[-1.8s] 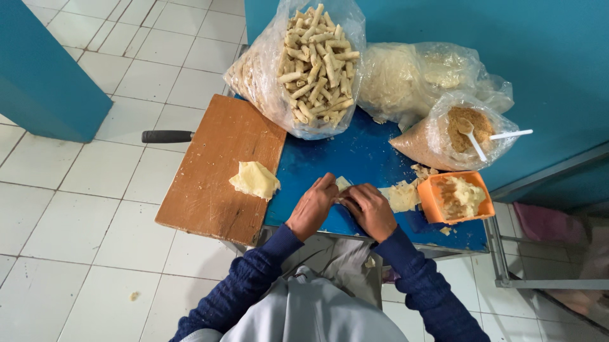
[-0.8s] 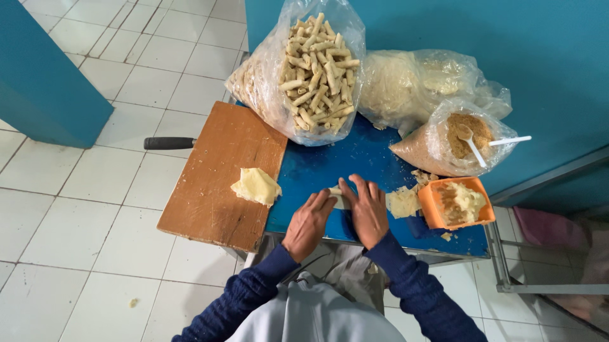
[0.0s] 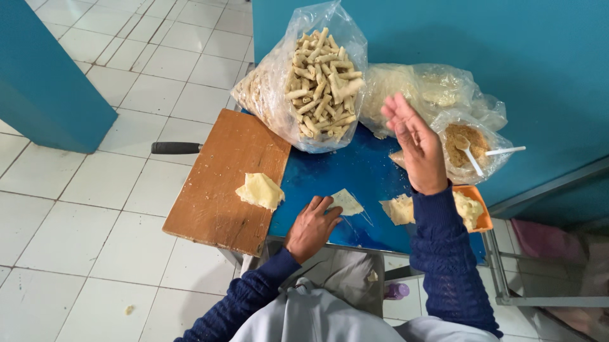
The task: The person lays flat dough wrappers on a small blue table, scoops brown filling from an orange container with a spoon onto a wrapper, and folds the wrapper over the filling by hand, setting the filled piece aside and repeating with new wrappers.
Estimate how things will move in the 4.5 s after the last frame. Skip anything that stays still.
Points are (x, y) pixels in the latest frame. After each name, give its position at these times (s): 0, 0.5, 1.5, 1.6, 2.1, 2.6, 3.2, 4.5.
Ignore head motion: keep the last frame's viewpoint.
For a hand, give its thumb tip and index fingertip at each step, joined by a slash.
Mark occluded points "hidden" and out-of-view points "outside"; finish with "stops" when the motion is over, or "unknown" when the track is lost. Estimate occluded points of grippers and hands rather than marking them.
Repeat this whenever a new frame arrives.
white plastic spoon: (470, 158) (470, 158) (470, 158) (470, 158) (470, 158) (470, 158) (463, 159) (374, 201)
left hand: (340, 221)/(340, 210) (341, 227)/(338, 207) (336, 228)/(333, 202) (339, 221)/(334, 200) (332, 241)/(337, 219) (285, 267)/(268, 275) (295, 263)/(285, 265) (336, 199)/(332, 188)
right hand: (397, 130)/(398, 101) (368, 197)/(359, 190) (336, 199)/(322, 197) (334, 203)/(318, 201) (403, 203)/(373, 206) (489, 216)/(482, 238) (453, 159)/(465, 153) (377, 200)/(373, 193)

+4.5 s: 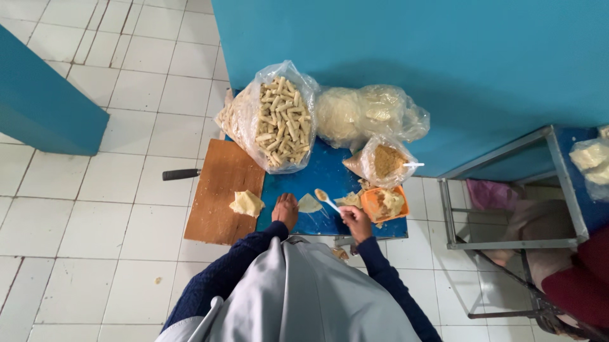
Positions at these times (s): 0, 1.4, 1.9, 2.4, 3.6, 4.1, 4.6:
white plastic spoon: (329, 201) (387, 179) (386, 164) stops
left hand: (304, 199)/(301, 191) (313, 207)/(311, 192) (311, 206)/(311, 194) (310, 216)/(309, 200) (309, 194)/(310, 192) stops
right hand: (331, 200)/(329, 194) (395, 181)/(396, 176) (321, 204)/(319, 194) (321, 204)/(322, 202) (312, 188)/(313, 186) (308, 197)/(308, 193) (305, 191)/(307, 189)

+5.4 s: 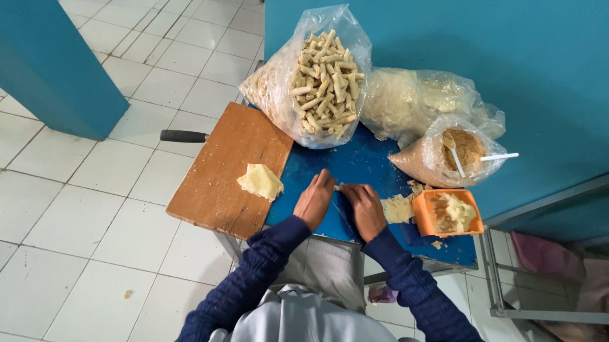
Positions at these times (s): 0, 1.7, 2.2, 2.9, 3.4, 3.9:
left hand: (328, 191)/(336, 176) (264, 204)/(264, 198) (270, 218)/(270, 214) (251, 253)/(250, 250) (187, 234)/(177, 232) (252, 177)/(240, 159)

